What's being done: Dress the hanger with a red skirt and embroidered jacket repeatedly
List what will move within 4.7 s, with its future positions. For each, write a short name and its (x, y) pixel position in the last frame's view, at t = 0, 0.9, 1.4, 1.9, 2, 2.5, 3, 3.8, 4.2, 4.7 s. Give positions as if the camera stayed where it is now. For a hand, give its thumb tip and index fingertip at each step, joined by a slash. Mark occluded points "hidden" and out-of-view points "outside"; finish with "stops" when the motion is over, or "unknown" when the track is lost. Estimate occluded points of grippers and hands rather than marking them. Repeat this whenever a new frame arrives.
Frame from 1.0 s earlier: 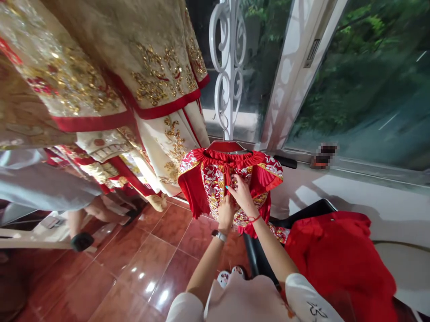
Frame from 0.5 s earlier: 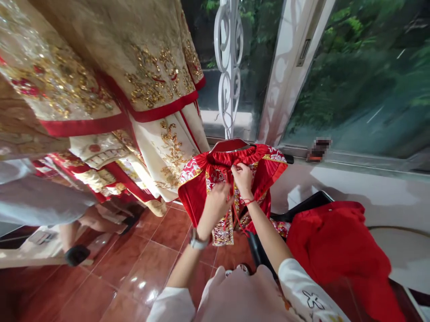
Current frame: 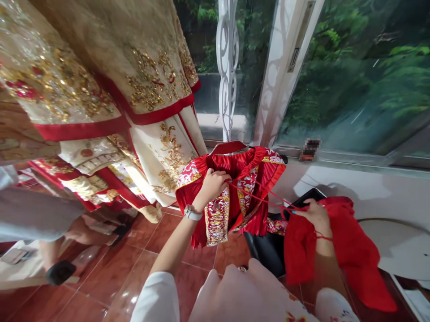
red embroidered pleated skirt: (227, 190) (229, 193) (230, 207) (242, 240) (246, 240) (244, 230) (233, 205) (239, 199) (241, 203) (239, 207)
red and black clothes hanger: (230, 148) (230, 148) (230, 148) (230, 148) (230, 148) (230, 148) (236, 142) (240, 141) (238, 144) (231, 145)
left hand: (227, 182)/(230, 182) (215, 196)/(221, 188) (179, 183)/(188, 174) (211, 254)/(219, 250) (213, 253)/(220, 246) (187, 219)/(194, 208) (179, 191)/(187, 180) (185, 187)/(194, 176) unknown
right hand: (297, 204)/(301, 201) (249, 189)/(254, 187) (272, 181)/(265, 180) (265, 206)/(260, 208) (265, 204)/(261, 209) (283, 185)/(287, 166) (274, 153)/(274, 146) (285, 144)/(283, 139) (282, 148)/(280, 144) (272, 157)/(269, 152)

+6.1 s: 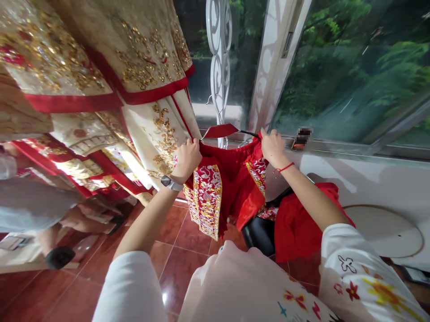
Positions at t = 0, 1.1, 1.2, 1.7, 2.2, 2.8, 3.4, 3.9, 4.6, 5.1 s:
red embroidered pleated skirt: (226, 183) (227, 172) (231, 173) (222, 172) (220, 176) stops
left hand: (195, 150)/(196, 146) (196, 143)/(194, 137) (198, 141)/(197, 139) (204, 177)/(205, 173) (224, 206)/(223, 198) (223, 207)/(226, 209) (223, 210)/(226, 217) (224, 200)/(225, 200) (222, 205)/(224, 208) (220, 203)/(223, 203)
right hand: (261, 138)/(259, 132) (272, 150)/(266, 137) (281, 144)/(273, 130) (250, 166)/(247, 158) (223, 199)/(221, 196) (227, 202)/(223, 203) (228, 188)/(225, 191) (226, 197)/(227, 197) (225, 202)/(225, 205) (226, 194)/(228, 201)

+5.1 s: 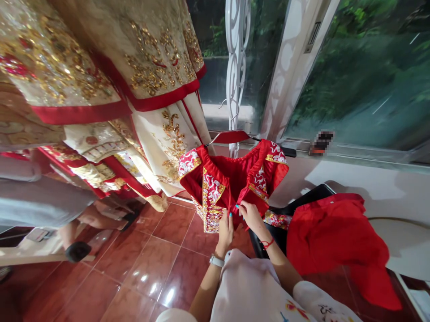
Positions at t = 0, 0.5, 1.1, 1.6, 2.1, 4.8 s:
left hand: (231, 214)/(234, 213) (236, 215)/(237, 215) (234, 204)/(235, 202) (233, 202)/(237, 200) (200, 195)/(197, 188) (212, 145)/(213, 142)
right hand: (238, 205)/(239, 213) (238, 211)/(243, 219) (232, 201)/(240, 210) (231, 187)/(241, 192) (236, 179)/(235, 169) (227, 208)/(230, 213)

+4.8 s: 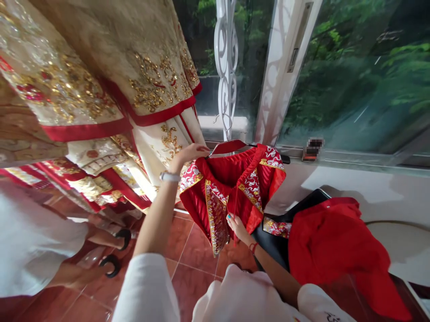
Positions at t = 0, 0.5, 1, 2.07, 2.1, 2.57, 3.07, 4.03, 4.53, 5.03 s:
red embroidered pleated skirt: (230, 190) (229, 190) (225, 191) (226, 198) (225, 198) (231, 200) (231, 196) (231, 196) (230, 193) (230, 192)
left hand: (208, 155)/(209, 152) (206, 151)/(215, 148) (193, 145)/(194, 141) (244, 221)/(243, 226) (245, 221)/(243, 226) (194, 192)/(194, 188) (189, 176)/(192, 177) (208, 157)/(209, 159) (222, 184)/(222, 180) (250, 206)/(245, 211)

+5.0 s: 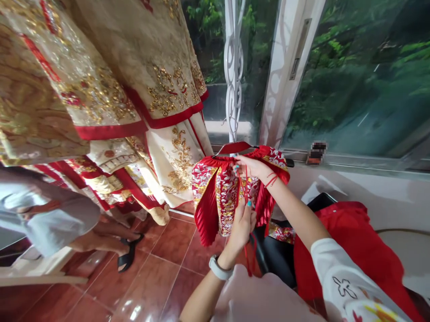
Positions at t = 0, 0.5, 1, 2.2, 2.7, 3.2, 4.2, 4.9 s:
left hand: (255, 204)/(251, 209) (242, 203)/(246, 216) (228, 185)/(234, 174) (152, 168)/(149, 174) (187, 211)/(186, 209) (237, 178)/(236, 177) (229, 189)/(232, 186) (233, 173)/(242, 165)

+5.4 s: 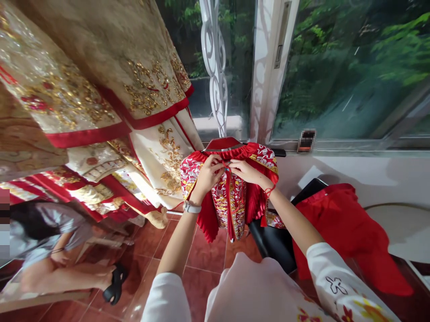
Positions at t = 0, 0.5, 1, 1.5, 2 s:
left hand: (225, 168)/(229, 166) (210, 169)/(215, 167) (218, 169)/(217, 172) (213, 174)/(212, 176) (203, 171)/(207, 167)
right hand: (228, 169)/(227, 175) (242, 160)/(237, 163) (243, 158)/(243, 160) (242, 160)/(244, 168) (251, 160)/(250, 155)

